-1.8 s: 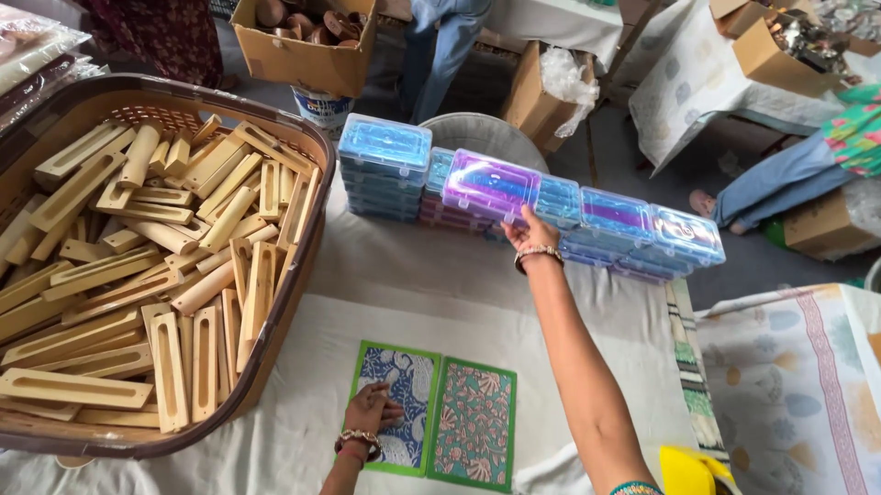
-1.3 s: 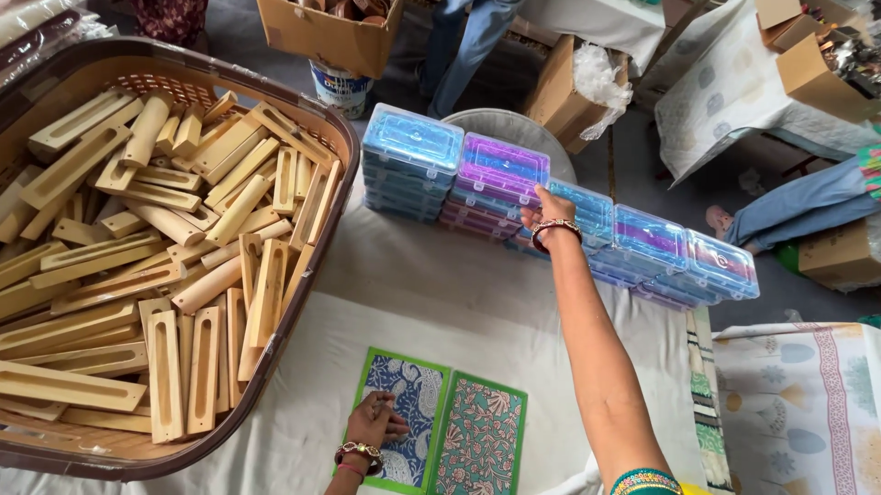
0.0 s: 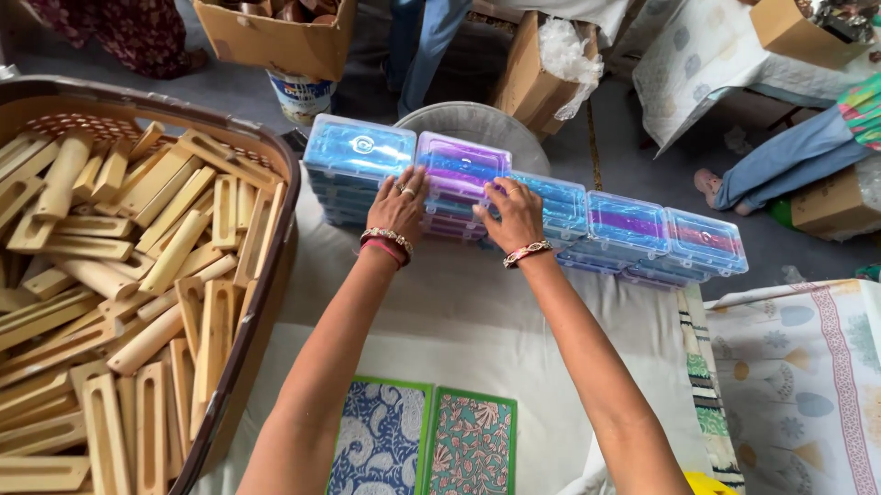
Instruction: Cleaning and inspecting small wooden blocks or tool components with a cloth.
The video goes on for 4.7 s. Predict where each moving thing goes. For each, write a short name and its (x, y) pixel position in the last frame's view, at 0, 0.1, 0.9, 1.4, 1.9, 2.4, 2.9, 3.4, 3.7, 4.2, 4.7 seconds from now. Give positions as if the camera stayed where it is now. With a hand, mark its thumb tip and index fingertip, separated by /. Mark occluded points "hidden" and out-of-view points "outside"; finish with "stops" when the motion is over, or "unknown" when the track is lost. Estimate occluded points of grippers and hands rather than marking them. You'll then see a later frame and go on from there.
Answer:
clear plastic box with purple and blue contents: (463, 168) (464, 169) (465, 162) (463, 163) (457, 336) (442, 392) (440, 388) (443, 391) (443, 391) (439, 398) (449, 387)
left hand: (423, 215)/(426, 177) (419, 207)/(427, 177) (422, 188)/(426, 179) (419, 198)/(426, 175) (405, 331)/(402, 324) (437, 401)/(400, 382) (415, 396)/(423, 393) (422, 400)/(426, 391) (425, 397)/(427, 389) (416, 386)/(417, 391) (413, 379)/(414, 379)
right hand: (482, 209)/(491, 185) (488, 194)/(492, 187) (488, 183)/(475, 162) (469, 216)/(458, 141) (465, 375)/(465, 298) (450, 434)/(458, 356) (451, 431)/(456, 354) (455, 433)/(458, 356) (454, 431)/(459, 357) (452, 441)/(450, 360) (490, 394)/(482, 383)

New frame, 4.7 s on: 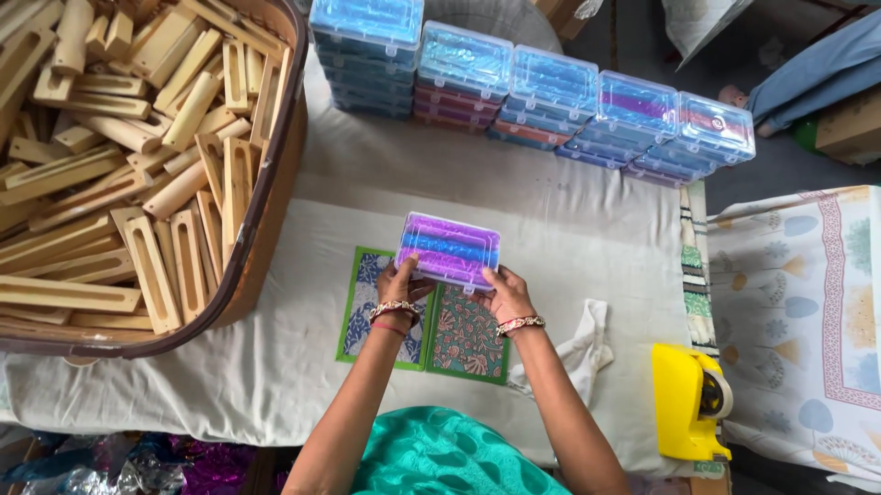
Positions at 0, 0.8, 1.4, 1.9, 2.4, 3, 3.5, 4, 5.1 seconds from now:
clear plastic box with purple and blue contents: (449, 252) (490, 58) (461, 46) stops
white cloth: (578, 355) (578, 355) (578, 355) (578, 355) (570, 371) (573, 370) (545, 371) (541, 352) (544, 356)
slotted wooden block: (151, 274) (151, 274) (151, 274) (151, 274) (151, 274) (151, 274) (151, 274) (179, 250) (143, 230)
left hand: (415, 255)/(416, 260) (381, 306)/(388, 311) (377, 312)/(387, 320) (377, 307)/(388, 314) (379, 315)/(382, 309) (361, 372)/(359, 380) (101, 243)/(104, 232) (193, 246)/(145, 245) (168, 237)/(157, 230)
right hand: (486, 268)/(479, 265) (532, 79)/(530, 81) (503, 68)/(503, 78) (514, 194)/(522, 185) (524, 367)/(555, 338) (563, 352)/(576, 337) (528, 354)/(548, 341) (528, 351)/(543, 344) (531, 358)/(545, 353)

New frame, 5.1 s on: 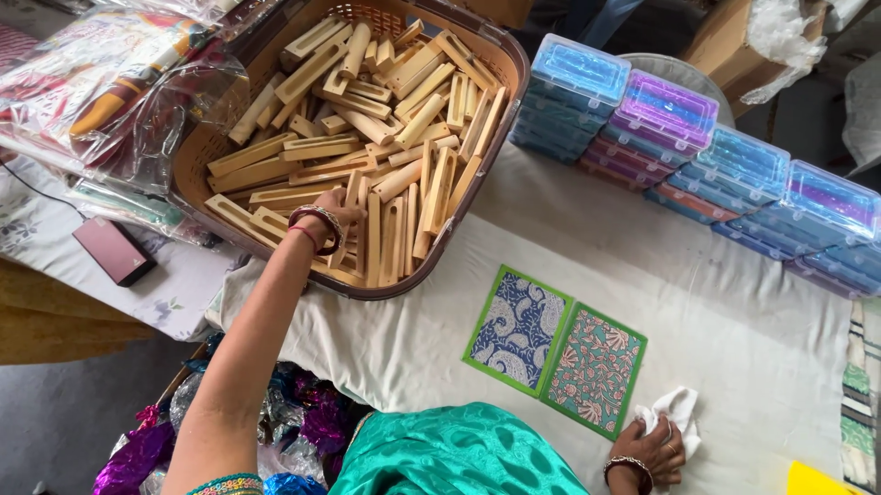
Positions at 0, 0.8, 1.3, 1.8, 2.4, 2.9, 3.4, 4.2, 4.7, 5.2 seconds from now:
slotted wooden block: (373, 241) (499, 246) (587, 333) stops
slotted wooden block: (350, 206) (477, 241) (533, 294) (544, 312) stops
slotted wooden block: hidden hidden hidden hidden hidden hidden hidden hidden (349, 143) (523, 270)
slotted wooden block: hidden hidden hidden hidden hidden hidden hidden hidden (293, 177) (488, 309)
left hand: (367, 217)/(357, 209) (503, 245)/(501, 257) (542, 293)/(541, 277) (376, 196)/(368, 198) (334, 196)/(318, 179) (317, 236)/(322, 230) (348, 204)/(354, 188) (369, 207)/(379, 191) (305, 155)/(289, 153) (495, 286)/(486, 284)

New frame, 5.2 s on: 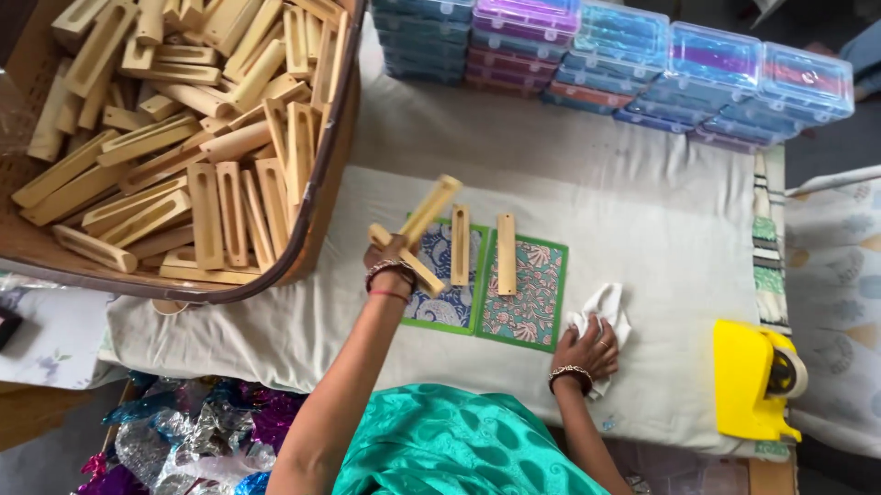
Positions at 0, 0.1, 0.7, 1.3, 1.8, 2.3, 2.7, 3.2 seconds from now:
slotted wooden block: (428, 212) (409, 215) (395, 214) stops
slotted wooden block: (407, 260) (396, 256) (385, 254) stops
darker rounded wooden block: hidden hidden hidden (214, 154) (216, 169) (185, 166) (214, 171) (162, 172)
left hand: (407, 235)/(399, 235) (392, 231)/(383, 231) (361, 217)/(360, 212) (241, 173)/(235, 168) (296, 200)/(270, 181) (194, 140)/(200, 141) (281, 188)/(249, 172) (185, 150)/(188, 154)

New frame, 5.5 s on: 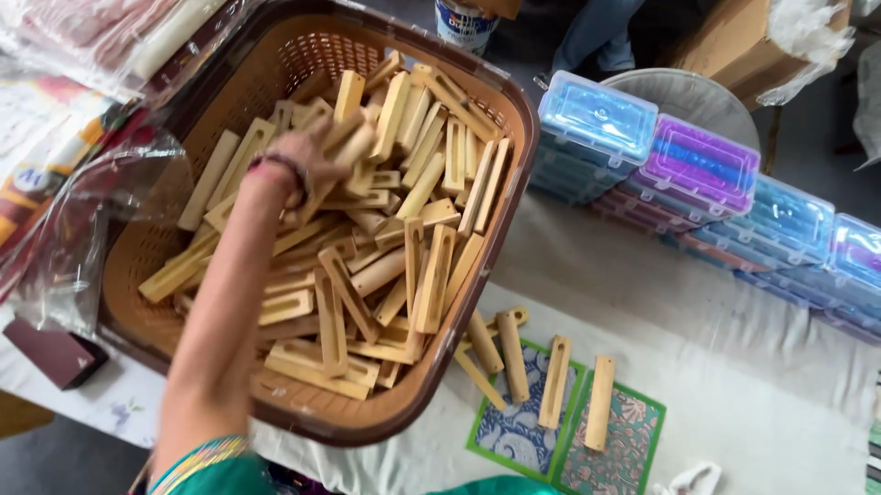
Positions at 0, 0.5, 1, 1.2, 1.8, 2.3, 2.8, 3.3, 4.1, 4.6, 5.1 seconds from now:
white cloth: hidden hidden outside (687, 492) (692, 494) (689, 491) outside outside outside outside (690, 487)
left hand: (355, 170)/(332, 123) (379, 213)/(358, 193) (438, 184)/(419, 140) (387, 242)/(376, 199) (385, 337)/(374, 266) (376, 413)/(384, 376) (466, 184)/(471, 124) (398, 216)/(397, 188) outside unknown

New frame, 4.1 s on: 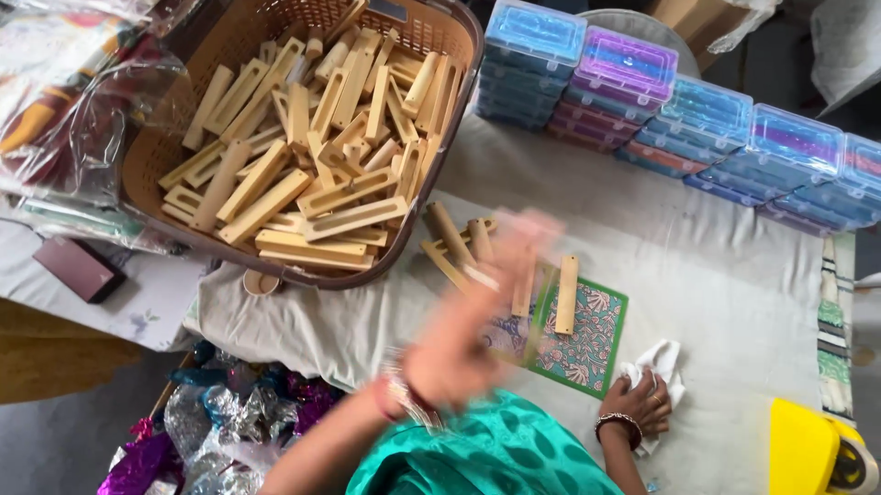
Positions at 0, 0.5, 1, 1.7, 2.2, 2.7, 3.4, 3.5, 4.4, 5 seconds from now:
white cloth: (654, 374) (657, 368) (647, 356) (650, 370) (647, 360) (645, 353) (655, 359) (650, 357) (632, 339) (601, 324)
slotted wooden block: (523, 282) (523, 282) (523, 282) (523, 282) (523, 282) (523, 282) (523, 282) (523, 282) (509, 273) (504, 273)
flat pale wooden block: (266, 206) (266, 206) (266, 206) (254, 198) outside outside (324, 160) (316, 173) stops
right hand: (623, 378)/(644, 369) (625, 376)/(645, 366) (620, 367)/(639, 361) (620, 370)/(638, 365) (623, 371)/(636, 367) (620, 366)/(634, 364) (623, 366)/(643, 357) (619, 363)/(639, 353) (631, 350)/(642, 339) (600, 341)/(609, 325)

